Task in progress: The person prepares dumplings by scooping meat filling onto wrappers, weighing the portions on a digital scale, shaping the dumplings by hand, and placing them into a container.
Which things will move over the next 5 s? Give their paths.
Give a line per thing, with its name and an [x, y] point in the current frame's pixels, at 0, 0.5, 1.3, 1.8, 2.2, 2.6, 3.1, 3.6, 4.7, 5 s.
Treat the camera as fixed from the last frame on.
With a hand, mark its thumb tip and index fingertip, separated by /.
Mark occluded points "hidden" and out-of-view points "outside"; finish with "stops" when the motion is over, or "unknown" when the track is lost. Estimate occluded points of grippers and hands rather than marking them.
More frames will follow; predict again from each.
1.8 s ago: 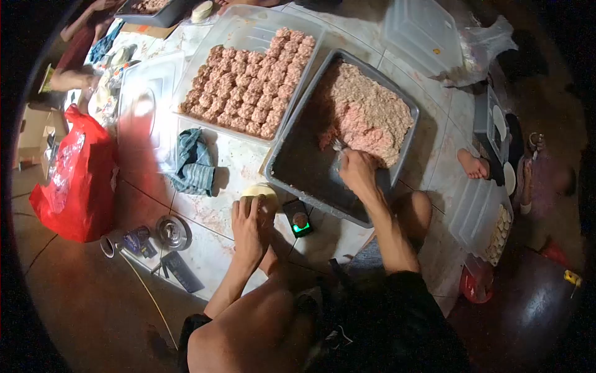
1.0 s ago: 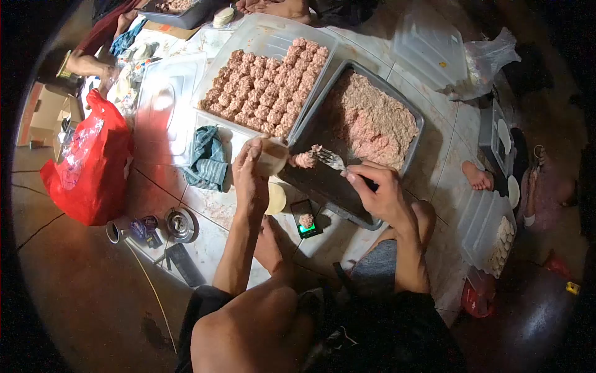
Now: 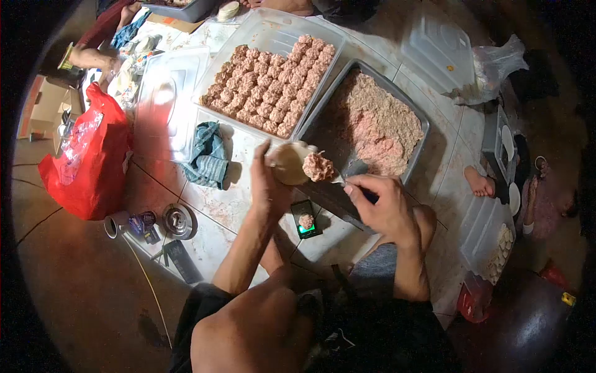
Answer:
metal fork with blue handle: [341, 181] [392, 188] [380, 174] [374, 165] [336, 192] [373, 179] [341, 151] [343, 154] [360, 191] [347, 202]
round dumpling wrapper: [292, 163] [319, 168] [298, 159] [288, 160] [321, 176] [299, 179] [320, 181] [287, 180] [304, 189] [316, 198]
left hand: [265, 140]/[300, 142] [286, 141]/[325, 142] [273, 140]/[301, 140] [262, 141]/[296, 138] [281, 144]/[327, 154] [279, 148]/[318, 160] [335, 188]/[327, 183] [313, 179]/[299, 179] [327, 193]/[311, 168] [334, 206]/[322, 192]
right hand: [349, 187]/[348, 186] [399, 201]/[400, 203] [402, 190]/[402, 184] [382, 174]/[378, 164] [349, 199]/[349, 195] [371, 188]/[376, 177] [348, 164]/[350, 169] [355, 166]/[354, 163] [368, 196]/[366, 185] [357, 207]/[352, 202]

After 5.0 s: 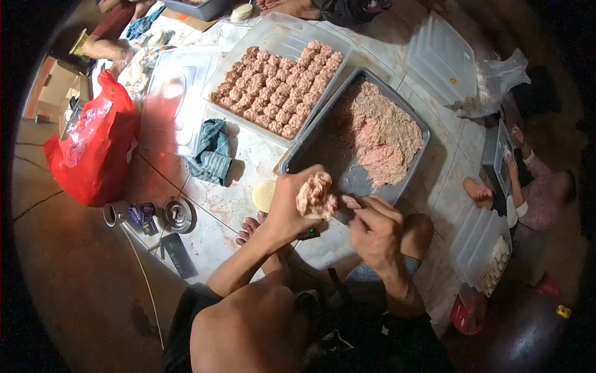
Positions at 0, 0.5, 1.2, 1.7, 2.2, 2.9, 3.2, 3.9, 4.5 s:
metal fork with blue handle: [346, 201] [359, 203] [345, 206] [366, 210] [434, 174] [343, 194] [384, 179] [339, 196] [344, 178]
round dumpling wrapper: [317, 196] [320, 181] [312, 179] [311, 175] [325, 168] [320, 182] [324, 192] [319, 183] [290, 212]
left hand: [333, 204]/[323, 190] [353, 212]/[332, 168] [351, 202]/[325, 178] [332, 188]/[315, 178] [339, 186]/[325, 173] [327, 189]/[321, 170] [330, 207]/[324, 194] [320, 189]/[321, 164] [321, 213]/[299, 206]
right hand: [355, 207]/[351, 201] [372, 216]/[372, 206] [359, 213]/[356, 210] [377, 211]/[378, 214] [429, 189]/[429, 184] [359, 203]/[367, 212] [392, 191]/[397, 191] [348, 207]/[356, 213] [353, 180]/[351, 173]

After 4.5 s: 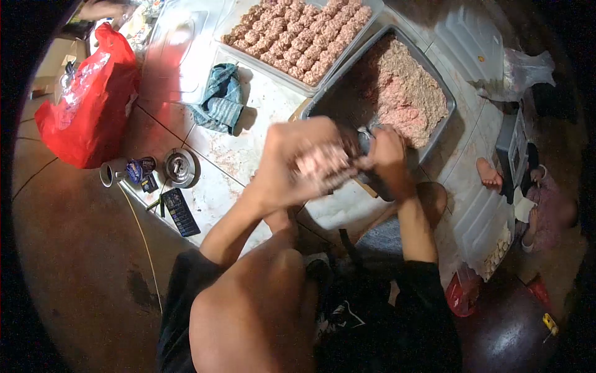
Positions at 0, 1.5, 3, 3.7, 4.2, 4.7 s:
metal fork with blue handle: [367, 134] [328, 98] [328, 98] [384, 105] [397, 147] [495, 169]
round dumpling wrapper: [322, 162] [251, 121] hidden hidden hidden hidden
left hand: [358, 167]/[334, 156] [283, 104]/[267, 109] [254, 100]/[283, 103] [251, 87]/[331, 74] [327, 77]/[405, 98] [390, 142]/[372, 71]
right hand: [377, 138]/[375, 130] outside outside [381, 124]/[382, 121] [393, 159]/[391, 147] [457, 168]/[456, 159]

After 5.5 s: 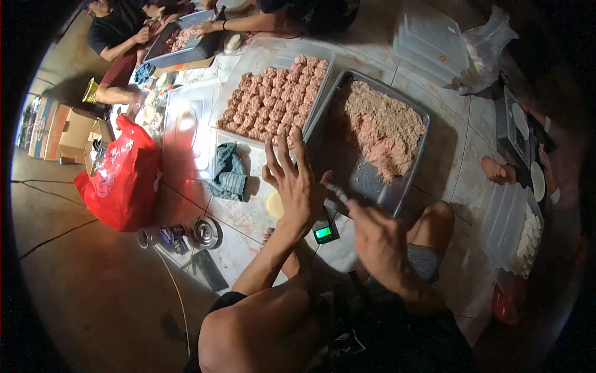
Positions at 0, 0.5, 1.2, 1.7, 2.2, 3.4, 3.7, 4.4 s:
metal fork with blue handle: [339, 194] [390, 185] [388, 163] hidden hidden [346, 162] [315, 180] [312, 188]
round dumpling wrapper: hidden hidden [283, 195] [268, 202] [290, 199] [299, 173] [286, 175] [293, 181]
left hand: [326, 176]/[295, 132] [323, 184]/[274, 137] [292, 205]/[291, 201] [248, 185]/[264, 186] [273, 182]/[298, 180] [280, 161]/[298, 161] [257, 160]/[288, 154] [260, 170]/[295, 164]
right hand: [361, 219]/[355, 203] [384, 206]/[381, 195] [382, 176]/[382, 178] [370, 179]/[372, 180] [378, 169]/[380, 175] [355, 170]/[360, 164] [339, 190]/[336, 178] [326, 194]/[325, 190]

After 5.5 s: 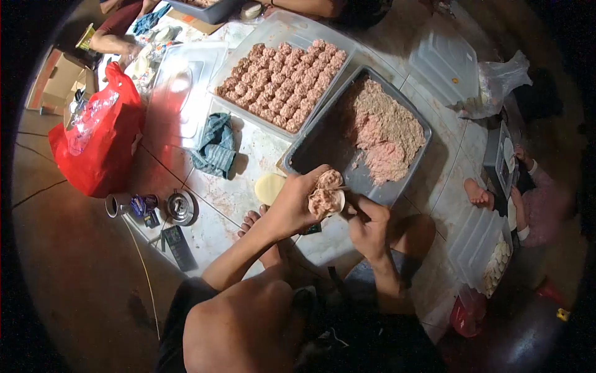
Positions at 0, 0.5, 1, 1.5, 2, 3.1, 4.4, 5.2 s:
metal fork with blue handle: [344, 190] [344, 190] [367, 194] [339, 202] [360, 186] [344, 197] [369, 171] [365, 197]
round dumpling wrapper: [326, 201] [305, 161] [296, 175] [312, 177] [304, 175] [312, 186] [292, 179] [305, 217]
left hand: [331, 201]/[331, 183] [338, 190]/[311, 147] [336, 189]/[311, 164] [345, 195]/[323, 177] [329, 189]/[322, 158] [318, 201]/[315, 183] [317, 194]/[298, 197] [305, 221]/[305, 208]
right hand: [352, 206]/[345, 201] [359, 200]/[355, 193] [365, 202]/[362, 200] [344, 216]/[344, 210] [374, 194]/[379, 198] [353, 206]/[354, 204] [366, 185]/[370, 169] [371, 210]/[369, 202]

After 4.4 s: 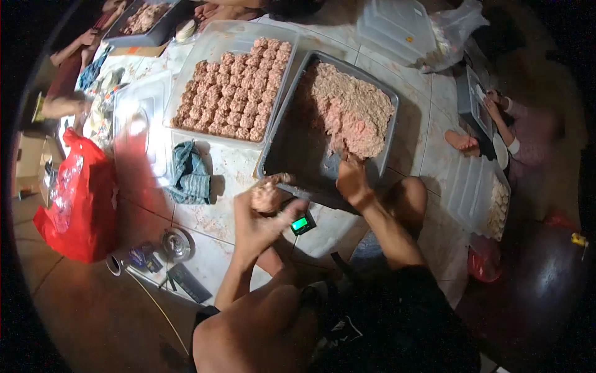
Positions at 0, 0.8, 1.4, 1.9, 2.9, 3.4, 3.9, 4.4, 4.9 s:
metal fork with blue handle: [346, 155] [348, 183] [353, 193] [326, 195] [351, 157] [334, 170] [314, 185] [290, 203] [287, 203]
round dumpling wrapper: [266, 196] [294, 219] [294, 209] stops
round dumpling wrapper: hidden [254, 202] [255, 197] [230, 199] [251, 187] [249, 194] [270, 188] [268, 188] [263, 191]
left hand: [296, 202]/[278, 210] [297, 222]/[293, 209] [267, 210]/[266, 204] [200, 197]/[221, 181] [217, 182]/[254, 170] [212, 184]/[248, 167] [232, 179]/[274, 165] [222, 184]/[270, 176] [212, 180]/[258, 166]
right hand: [346, 170]/[346, 152] [358, 194]/[353, 186] [367, 195]/[367, 196] [339, 202]/[335, 189] [357, 163]/[352, 155] [345, 151]/[343, 146] [348, 156]/[351, 155] [306, 209]/[299, 199] [306, 210]/[300, 196]

